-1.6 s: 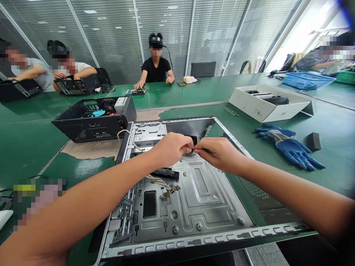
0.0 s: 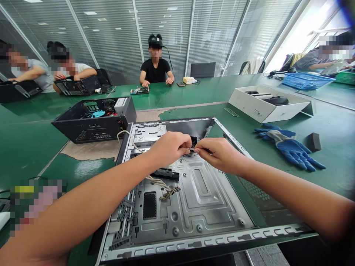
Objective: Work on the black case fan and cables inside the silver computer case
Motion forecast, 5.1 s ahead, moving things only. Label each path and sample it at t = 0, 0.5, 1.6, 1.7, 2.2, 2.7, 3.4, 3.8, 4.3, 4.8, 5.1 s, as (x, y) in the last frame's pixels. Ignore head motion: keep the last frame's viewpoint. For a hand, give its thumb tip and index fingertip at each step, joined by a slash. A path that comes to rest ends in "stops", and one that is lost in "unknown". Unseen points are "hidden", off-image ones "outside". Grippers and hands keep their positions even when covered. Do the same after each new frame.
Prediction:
thin black fan cable: (192, 149) (192, 149) (191, 149) (191, 149) (192, 150) (191, 151) (189, 148) (189, 149) (188, 149) (186, 144) (187, 144)
left hand: (189, 151)/(189, 151) (188, 148)/(189, 152) (186, 150)/(185, 153) (186, 150)/(185, 153) (185, 149)/(187, 153) (187, 149)/(187, 154) (184, 148)/(185, 151) (184, 148)/(183, 151) (183, 148)/(183, 152) (184, 145)/(182, 147) (183, 143)/(183, 148)
right hand: (197, 149)/(197, 155) (196, 150)/(196, 155) (197, 150)/(196, 156) (197, 150)/(196, 156) (195, 150)/(196, 157) (193, 150)/(194, 157) (193, 149)/(197, 156) (194, 150)/(192, 156) (193, 150)/(191, 155) (188, 144)/(193, 152) (189, 145)/(194, 155)

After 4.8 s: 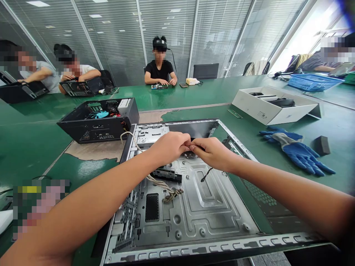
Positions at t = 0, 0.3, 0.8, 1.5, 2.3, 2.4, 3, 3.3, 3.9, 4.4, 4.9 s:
left hand: (188, 147)/(186, 150) (187, 145)/(186, 150) (187, 149)/(186, 154) (189, 152)/(186, 157) (188, 150)/(187, 154) stops
right hand: (192, 147)/(197, 155) (194, 148)/(198, 157) (194, 151)/(195, 159) (192, 154)/(198, 162) (194, 152)/(195, 158) stops

